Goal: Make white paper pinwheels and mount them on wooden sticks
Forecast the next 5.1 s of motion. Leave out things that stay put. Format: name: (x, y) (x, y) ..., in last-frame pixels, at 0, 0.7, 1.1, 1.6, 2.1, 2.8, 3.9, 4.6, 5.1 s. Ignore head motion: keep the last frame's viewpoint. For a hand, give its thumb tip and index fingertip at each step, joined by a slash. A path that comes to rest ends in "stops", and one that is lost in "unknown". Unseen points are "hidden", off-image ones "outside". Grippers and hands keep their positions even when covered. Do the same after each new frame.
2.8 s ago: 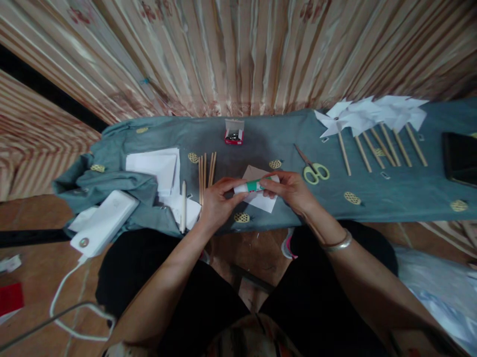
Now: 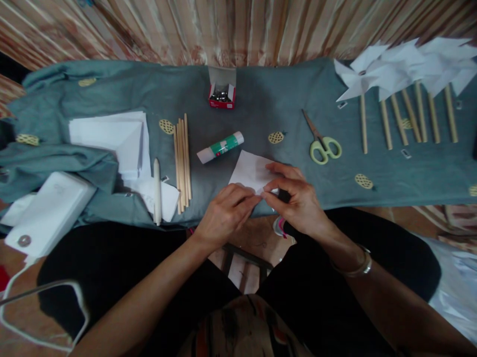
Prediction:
right hand: (265, 193)/(263, 195) (264, 191)/(262, 193) (264, 192)/(261, 189) (265, 194)/(252, 187) (277, 190)/(261, 174) (282, 201)/(267, 191) (265, 193)/(263, 196) (263, 193)/(262, 193) (264, 194)/(258, 191)

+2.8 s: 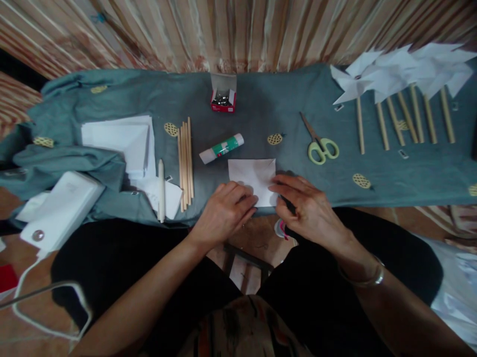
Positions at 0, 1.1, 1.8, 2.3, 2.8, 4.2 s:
right hand: (280, 199)/(266, 190) (264, 191)/(262, 194) (262, 192)/(261, 191) (263, 193)/(257, 190) (263, 199)/(249, 191) (283, 205)/(271, 196)

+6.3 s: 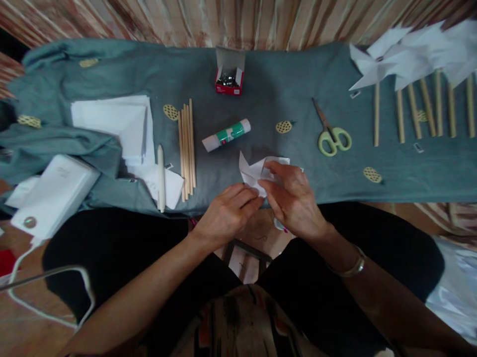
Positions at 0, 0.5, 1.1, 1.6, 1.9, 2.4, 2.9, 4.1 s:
left hand: (258, 208)/(263, 203) (256, 204)/(261, 197) (242, 190)/(251, 183) (257, 203)/(261, 196) (256, 202)/(258, 197) (256, 205)/(259, 200) (257, 208)/(264, 201) (258, 207)/(263, 200)
right hand: (266, 191)/(260, 187) (280, 192)/(262, 181) (291, 181)/(282, 179) (288, 186)/(282, 190) (290, 191)/(284, 184) (274, 189)/(271, 189) (268, 186)/(265, 186) (266, 186)/(258, 183)

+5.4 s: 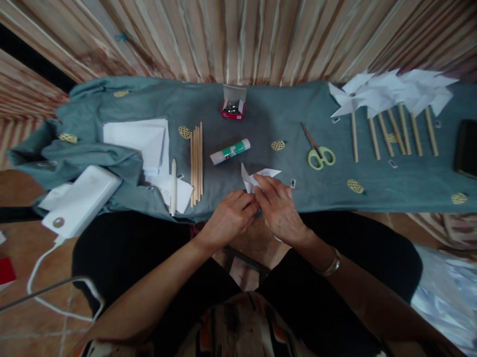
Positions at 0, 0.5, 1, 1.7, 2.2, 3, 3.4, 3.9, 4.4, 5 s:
white pinwheel paper: (256, 181) (256, 184) (258, 184) (261, 181) (237, 175) (232, 177) (230, 175) (149, 78) (144, 88) (146, 87)
left hand: (256, 212)/(257, 209) (257, 213)/(260, 206) (256, 212)/(260, 206) (253, 203)/(246, 173) (242, 186)/(232, 166) (235, 185)/(226, 161) (231, 183)/(221, 160) (151, 82)/(147, 83) (142, 87)/(147, 90) (145, 86)/(149, 87)
right hand: (260, 200)/(250, 191) (268, 198)/(255, 191) (276, 195)/(263, 179) (277, 182)/(283, 159) (259, 178)/(267, 148) (243, 178)/(257, 148) (242, 177)/(255, 148) (259, 141)/(256, 141) (230, 104)/(227, 107) (229, 106)/(227, 108)

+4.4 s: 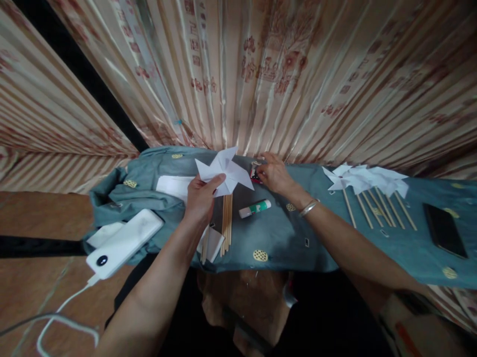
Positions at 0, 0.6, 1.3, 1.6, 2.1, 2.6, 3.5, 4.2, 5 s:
white pinwheel paper: (225, 173) (226, 172) (227, 173) (228, 174) (235, 178) (260, 204) (273, 216) stops
small metal thumbtack: hidden hidden hidden hidden hidden hidden (289, 222) (275, 224) (276, 224)
left hand: (228, 174)/(223, 171) (229, 174)/(224, 170) (231, 176)/(225, 170) (233, 176)/(226, 171) (239, 181)/(233, 176) (263, 206)/(256, 196) (275, 219)/(269, 210) (278, 225)/(274, 208) (280, 226)/(275, 210)
right hand: (260, 174)/(256, 175) (258, 174)/(254, 174) (257, 174)/(253, 176) (260, 173)/(258, 178) (262, 172)/(265, 177) (288, 221)/(286, 224) (294, 223)/(292, 225) (282, 226)/(278, 226) (281, 225)/(278, 225)

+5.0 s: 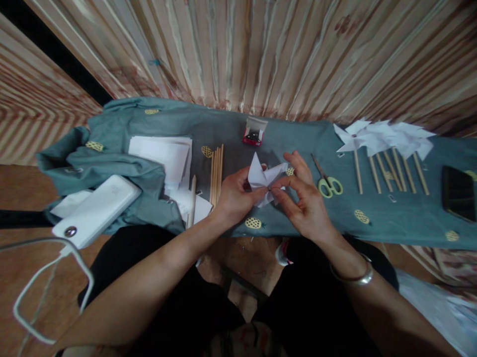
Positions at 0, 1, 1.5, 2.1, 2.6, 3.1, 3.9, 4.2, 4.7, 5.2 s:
left hand: (274, 190)/(269, 172) (275, 187)/(268, 173) (276, 190)/(268, 178) (274, 191)/(267, 184) (275, 192)/(269, 184) (274, 193)/(267, 189) stops
right hand: (275, 190)/(272, 190) (276, 186)/(271, 176) (277, 186)/(272, 179) (274, 190)/(272, 183) (275, 192)/(272, 185) (273, 192)/(272, 187) (273, 193)/(268, 186) (271, 193)/(268, 188) stops

